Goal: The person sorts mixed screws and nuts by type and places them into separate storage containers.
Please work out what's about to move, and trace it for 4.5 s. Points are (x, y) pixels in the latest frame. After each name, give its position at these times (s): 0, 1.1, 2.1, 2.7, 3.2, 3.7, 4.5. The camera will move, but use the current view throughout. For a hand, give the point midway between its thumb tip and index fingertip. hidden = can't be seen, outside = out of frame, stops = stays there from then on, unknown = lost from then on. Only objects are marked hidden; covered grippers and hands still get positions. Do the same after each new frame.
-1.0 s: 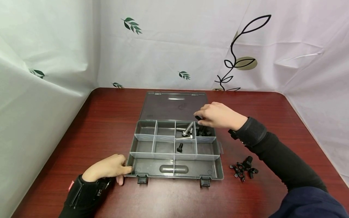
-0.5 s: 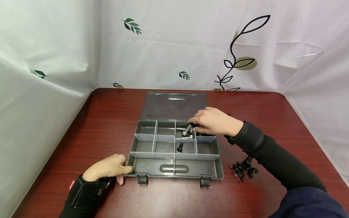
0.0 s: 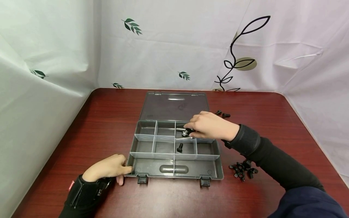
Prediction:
short black bolt: (189, 130) (184, 138) (187, 150) stops
right hand: (189, 133) (182, 141) (181, 136) (188, 131) (193, 126) (200, 121) (213, 113)

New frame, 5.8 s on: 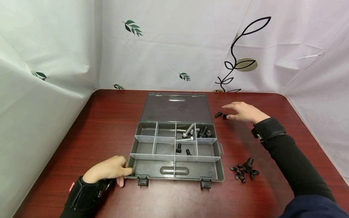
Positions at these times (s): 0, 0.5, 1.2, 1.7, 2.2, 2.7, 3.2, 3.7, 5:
short black bolt: (225, 116) (225, 116) (226, 116) (226, 116) (225, 116) (227, 113) (226, 110) (222, 110) (209, 114)
right hand: (228, 113) (228, 114) (227, 117) (227, 117) (227, 117) (230, 115) (229, 113) (227, 113) (212, 117)

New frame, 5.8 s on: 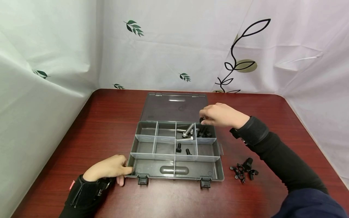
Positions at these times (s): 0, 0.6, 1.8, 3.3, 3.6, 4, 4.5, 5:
short black bolt: (202, 120) (196, 125) (188, 132) (182, 150) stops
right hand: (204, 124) (199, 129) (190, 136) (189, 132) (191, 130) (199, 126) (205, 122) (212, 118)

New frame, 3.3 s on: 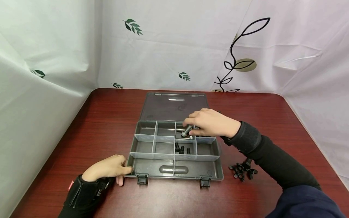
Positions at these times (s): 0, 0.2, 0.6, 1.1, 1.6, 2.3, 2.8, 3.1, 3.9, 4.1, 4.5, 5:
right hand: (188, 132) (191, 130) (198, 125) (204, 121) (211, 117) (219, 113) (221, 111) (221, 111) (219, 114) stops

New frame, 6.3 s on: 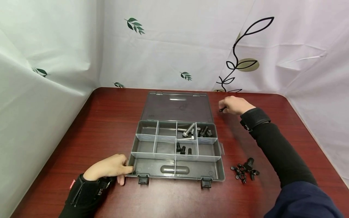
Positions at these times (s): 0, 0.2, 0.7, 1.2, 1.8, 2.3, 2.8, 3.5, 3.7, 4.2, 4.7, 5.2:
short black bolt: (222, 109) (222, 108) (220, 107) (214, 108) (206, 111) (201, 115) (196, 119) (191, 125) (189, 128) (187, 133) (185, 137) (189, 146)
right hand: (226, 112) (225, 110) (223, 109) (217, 110) (209, 113) (204, 118) (199, 122) (192, 127) (191, 131) (189, 135) (188, 136) (184, 133)

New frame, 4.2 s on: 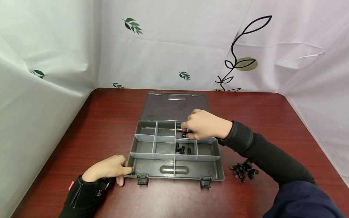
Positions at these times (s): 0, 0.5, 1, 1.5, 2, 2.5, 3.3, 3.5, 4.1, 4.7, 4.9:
short black bolt: (185, 133) (184, 137) (188, 146) stops
right hand: (188, 135) (186, 136) (183, 133) (190, 133) (206, 129) (217, 131) (231, 139) (235, 141) (246, 150) (251, 161) (251, 162)

